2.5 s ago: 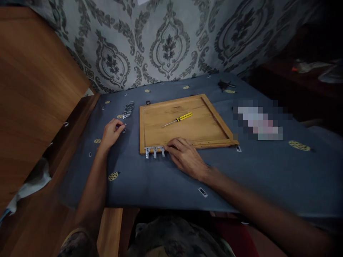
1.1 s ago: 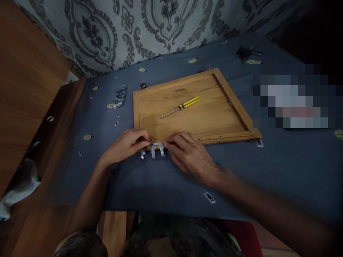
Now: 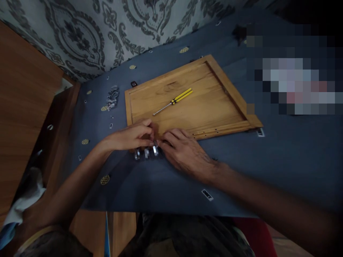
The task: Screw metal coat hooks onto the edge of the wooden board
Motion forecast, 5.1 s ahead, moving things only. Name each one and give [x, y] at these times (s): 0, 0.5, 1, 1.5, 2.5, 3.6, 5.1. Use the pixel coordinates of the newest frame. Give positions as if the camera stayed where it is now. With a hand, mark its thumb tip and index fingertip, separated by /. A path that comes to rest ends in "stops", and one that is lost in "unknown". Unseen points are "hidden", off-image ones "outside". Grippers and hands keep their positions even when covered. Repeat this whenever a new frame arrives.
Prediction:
left hand: [155, 143]/[149, 144] [156, 144]/[150, 144] [157, 144]/[152, 144] [159, 144]/[151, 143] [158, 136]/[149, 140] [160, 154]/[153, 144] [162, 157]/[153, 146]
right hand: [162, 146]/[157, 144] [162, 146]/[157, 143] [162, 146]/[157, 143] [161, 146]/[157, 143] [162, 146]/[156, 143] [163, 147]/[157, 145] [158, 141]/[151, 141]

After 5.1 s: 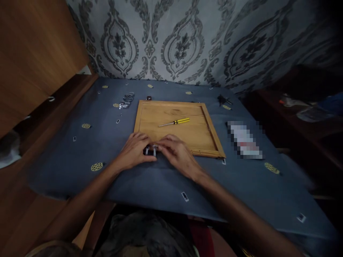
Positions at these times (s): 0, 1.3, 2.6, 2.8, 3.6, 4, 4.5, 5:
right hand: [161, 144]/[154, 143] [156, 149]/[151, 147] [158, 148]/[152, 148] [157, 149]/[151, 148] stops

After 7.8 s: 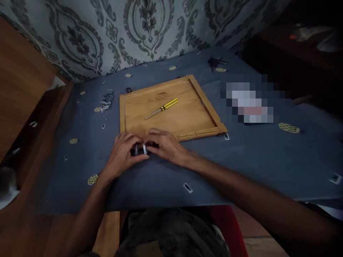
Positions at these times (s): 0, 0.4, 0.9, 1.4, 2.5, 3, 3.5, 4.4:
right hand: [146, 146]/[143, 146] [145, 145]/[141, 146] [145, 144]/[141, 145] [146, 145]/[141, 147] [147, 144]/[142, 146] [146, 144]/[141, 146] [145, 145]/[141, 146] [175, 106]/[169, 101]

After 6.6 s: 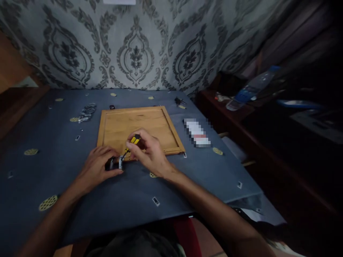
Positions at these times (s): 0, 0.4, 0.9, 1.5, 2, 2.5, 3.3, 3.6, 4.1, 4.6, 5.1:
yellow and black screwdriver: [130, 146] [121, 143] [118, 144] [125, 143] [126, 143] [131, 143] [126, 144] [122, 141] [131, 136] [128, 142] [121, 141]
right hand: [123, 144]/[129, 143] [112, 142]/[124, 144] [111, 145]/[121, 138] [115, 144]/[125, 143] [117, 145]/[126, 143] [124, 145]/[130, 143] [117, 144]/[127, 142] [120, 141]/[119, 136] [127, 133]/[134, 136] [123, 141]/[132, 143] [114, 141]/[121, 143]

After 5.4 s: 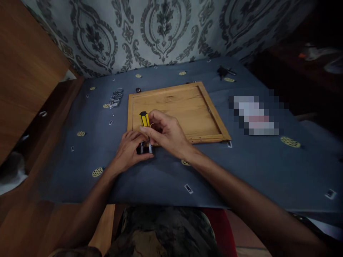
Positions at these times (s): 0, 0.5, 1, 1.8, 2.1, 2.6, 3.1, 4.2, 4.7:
yellow and black screwdriver: [147, 127] [152, 128] [157, 124] [151, 128] [153, 129] [151, 130] [160, 123] [154, 128] [153, 128]
right hand: [137, 127]/[148, 129] [144, 128]/[154, 132] [150, 122]/[159, 127] [146, 130]/[151, 131] [145, 131]/[154, 131] [145, 132]/[153, 134] [149, 121]/[163, 126] [147, 132]/[155, 133] [148, 130]/[154, 131]

